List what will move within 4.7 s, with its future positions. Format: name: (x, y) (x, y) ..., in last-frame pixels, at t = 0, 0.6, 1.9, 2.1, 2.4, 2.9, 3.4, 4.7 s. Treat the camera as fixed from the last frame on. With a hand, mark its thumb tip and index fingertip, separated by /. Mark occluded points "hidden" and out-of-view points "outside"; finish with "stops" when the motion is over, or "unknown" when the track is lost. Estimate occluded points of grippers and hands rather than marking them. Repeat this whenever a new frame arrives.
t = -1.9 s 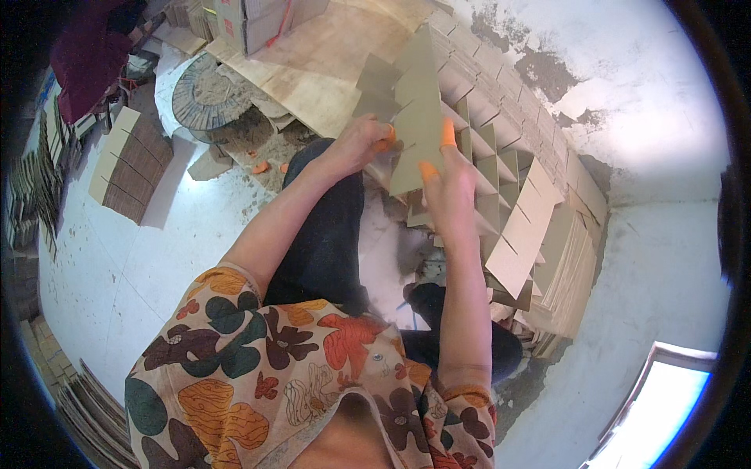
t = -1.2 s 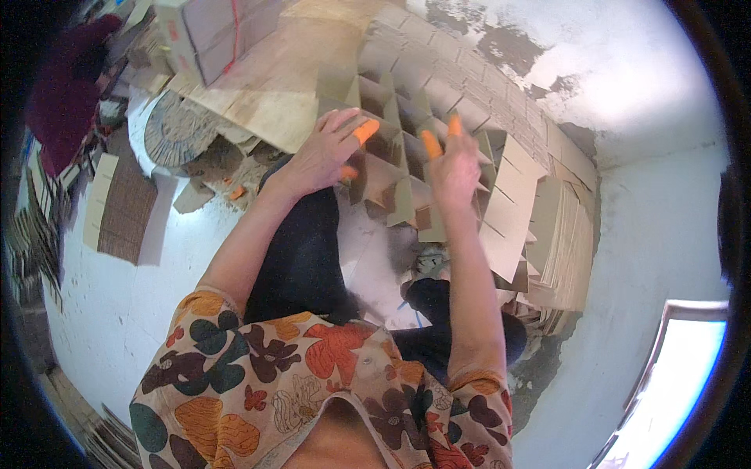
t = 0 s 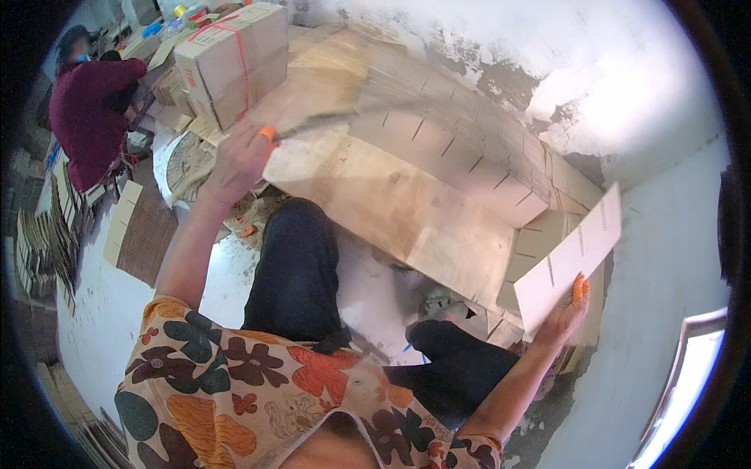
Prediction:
assembled cardboard divider grid: (323, 120) (248, 138) stops
short slotted cardboard strip: (569, 258) (469, 211) (562, 214) (564, 217) (562, 214) (549, 203) (541, 201) (542, 204)
long slotted cardboard strip: hidden (423, 142) (433, 161) (434, 155) (434, 156) (431, 176) (444, 196) (449, 230)
long slotted cardboard strip: hidden hidden hidden hidden hidden (451, 155) (451, 155) (434, 163)
left hand: (268, 146)/(271, 134) (404, 175)/(399, 175) (499, 186)/(501, 181) (496, 176)/(497, 175) (492, 186)/(493, 187) (487, 204)/(491, 207) (504, 231)/(505, 230) (499, 186)/(505, 184)
right hand: (582, 276)/(579, 268) (491, 231)/(515, 204) (545, 250)/(577, 238) (546, 251)/(579, 239) (545, 250)/(579, 237) (533, 249)/(563, 231) (526, 249)/(544, 235) (522, 261)/(549, 232)

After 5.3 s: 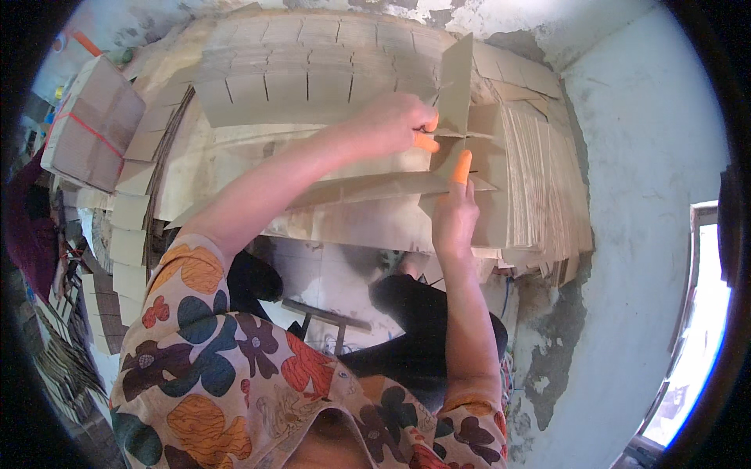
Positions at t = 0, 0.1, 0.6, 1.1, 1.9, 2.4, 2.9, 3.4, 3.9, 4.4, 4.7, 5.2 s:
short slotted cardboard strip: (453, 123) (463, 125) (462, 126) (457, 124) (454, 125) (457, 128) (440, 135) (446, 140) (445, 148) (437, 156) (439, 160) (428, 172)
long slotted cardboard strip: (340, 190) (343, 189) (350, 194) (345, 195) (342, 197) (345, 199) (337, 205) (335, 214) (330, 222) (326, 222) (325, 229) (318, 235)
long slotted cardboard strip: (299, 134) (337, 146) (360, 152) (356, 151) (355, 155) (358, 156) (348, 163) (343, 170) (338, 178) (333, 178) (326, 185) (319, 199)
long slotted cardboard strip: (307, 96) (307, 96) (307, 97) (304, 98) (303, 105) (305, 98) (305, 102) (296, 110) (292, 111) (296, 115) stops
left hand: (427, 138)/(420, 124) (433, 125)/(418, 104) (401, 93)/(407, 78) (399, 90)/(401, 86) (403, 106)/(406, 95) (404, 92)/(405, 88) (395, 101)/(395, 101) (387, 98)/(392, 98) (387, 98)/(393, 100) (395, 111)/(399, 108) (394, 119)/(395, 109) (393, 130)/(392, 124)
right hand: (444, 196)/(468, 155) (447, 200)/(474, 159) (452, 205)/(475, 162) (452, 207)/(472, 162) (451, 207)/(472, 163) (452, 212)/(472, 166) (443, 221)/(458, 174) (448, 230)/(461, 182) (446, 237)/(460, 189) (441, 237)/(452, 190) (445, 243)/(453, 197) (435, 256)/(443, 213)

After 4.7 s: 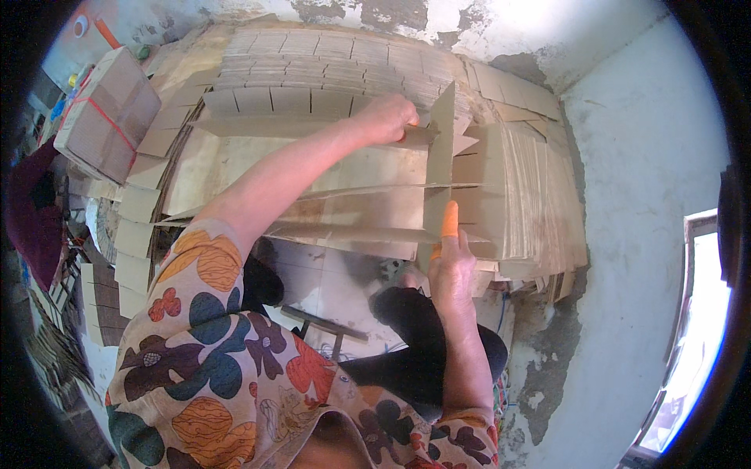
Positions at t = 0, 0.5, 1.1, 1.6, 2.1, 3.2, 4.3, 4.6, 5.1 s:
short slotted cardboard strip: (440, 172) (429, 183) (416, 191) (417, 210) stops
long slotted cardboard strip: (331, 232) (324, 238) (312, 232) (312, 226) (312, 226) (279, 220) (294, 223) stops
long slotted cardboard strip: (334, 191) (325, 205) (303, 199) (264, 198) stops
long slotted cardboard strip: (307, 129) (312, 129) (307, 146) (305, 160) (305, 160) (305, 160) (267, 148) (270, 141) (268, 147)
short slotted cardboard strip: hidden hidden hidden hidden (498, 183) (403, 178) (382, 185) (373, 183) (374, 185)
left hand: (399, 134)/(400, 125) (398, 145)/(396, 138) (307, 148)/(313, 128) (292, 145)/(291, 117) (292, 202)/(287, 181) (337, 226)/(330, 218) (325, 140)/(325, 132) (325, 135)/(328, 132) (336, 138)/(331, 132)
right hand: (443, 251)/(452, 207) (433, 264)/(442, 223) (435, 252)/(440, 211) (497, 227)/(519, 213) (500, 220)/(515, 218) (442, 221)/(458, 175) (415, 215)/(416, 172) (407, 215)/(403, 181) (409, 219)/(411, 195)

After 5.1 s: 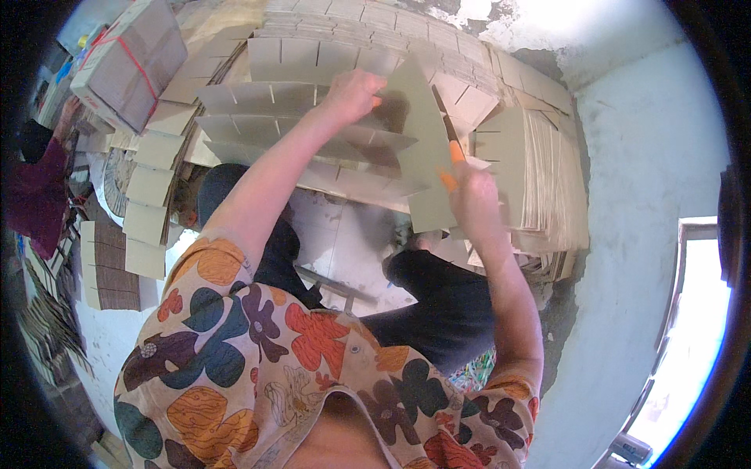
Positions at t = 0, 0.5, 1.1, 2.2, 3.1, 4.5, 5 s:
long slotted cardboard strip: (329, 177) (320, 171) (323, 168) (331, 174) (308, 162) (336, 175) (324, 170)
short slotted cardboard strip: (422, 143) (421, 145) (431, 163) stops
short slotted cardboard strip: hidden hidden hidden (557, 141) (407, 121) (389, 152) (389, 152)
short slotted cardboard strip: hidden hidden hidden hidden hidden (539, 145) (383, 108)
left hand: (383, 98)/(378, 92) (391, 180)/(391, 175) (392, 182)/(395, 167) (360, 178)/(357, 157) (361, 175)/(357, 169) (354, 183)/(350, 156) (331, 172)/(332, 165)
right hand: (449, 178)/(453, 157) (448, 180)/(448, 160) (478, 183)/(481, 169) (546, 184)/(560, 189) (435, 160)/(445, 116) (539, 197)/(549, 197) (438, 162)/(446, 165)

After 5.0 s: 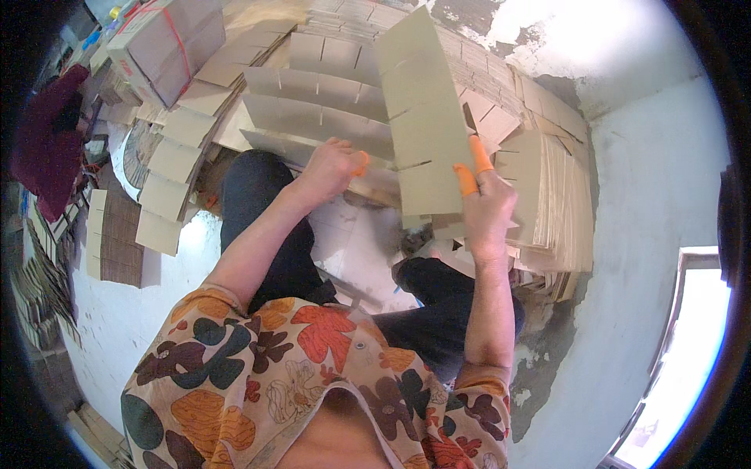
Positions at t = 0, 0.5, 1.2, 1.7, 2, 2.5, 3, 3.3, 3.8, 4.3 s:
long slotted cardboard strip: (346, 170) (348, 165) (349, 166) (348, 164) (353, 173) (364, 164) (364, 164) (364, 164) (364, 164) (346, 173)
short slotted cardboard strip: (420, 115) (396, 110) (378, 115) (377, 123) (367, 134) (372, 142) stops
short slotted cardboard strip: hidden hidden hidden hidden hidden hidden hidden (531, 190) (530, 104) (352, 95)
left hand: (358, 171)/(360, 164) (360, 167)/(359, 166) (365, 165)/(367, 160) (360, 163)/(363, 161) (359, 161)/(363, 156) (334, 165)/(341, 131) (327, 157)/(329, 130) (330, 153)/(330, 129) (329, 152)/(322, 136) (327, 152)/(325, 147)
right hand: (464, 171)/(470, 174) (428, 153)/(438, 151) (401, 166)/(402, 162) (404, 162)/(406, 158) (376, 185)/(385, 169) (515, 215)/(530, 207) (525, 210)/(541, 209) (536, 205)/(544, 214) (545, 164)/(562, 154) (384, 138)/(402, 98)

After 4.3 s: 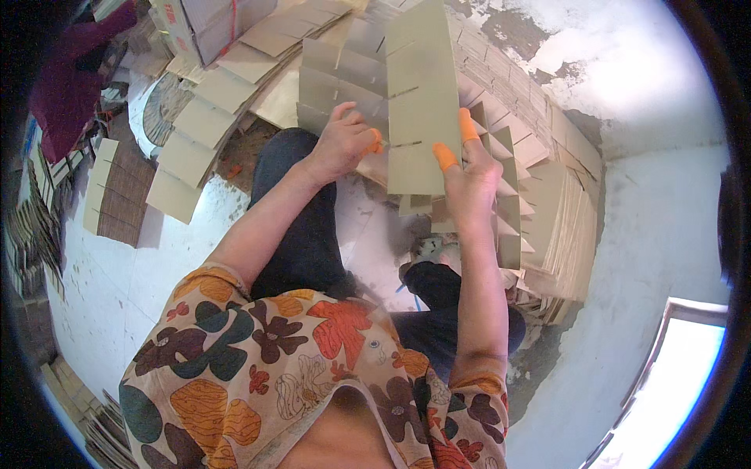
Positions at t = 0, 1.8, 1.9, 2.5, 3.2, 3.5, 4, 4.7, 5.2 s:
long slotted cardboard strip: (375, 168) (401, 172) (401, 172) (401, 172) (385, 178) (382, 175) (378, 176) (378, 171) (405, 161)
short slotted cardboard strip: (421, 100) (383, 114) stops
short slotted cardboard strip: hidden hidden hidden (574, 209) (383, 69) (366, 73) (362, 69) (364, 67) (347, 80)
left hand: (373, 147)/(373, 142) (364, 143)/(368, 120) (365, 143)/(368, 118) (363, 134)/(359, 108) (339, 124)/(339, 113) (340, 124)/(339, 113) stops
right hand: (442, 148)/(467, 114) (541, 206)/(555, 199) (554, 220)/(569, 215) (557, 244)/(566, 250) (407, 115)/(428, 77) (387, 109)/(399, 81) (376, 104)/(384, 86) (374, 111)/(377, 103) (348, 132)/(354, 124)

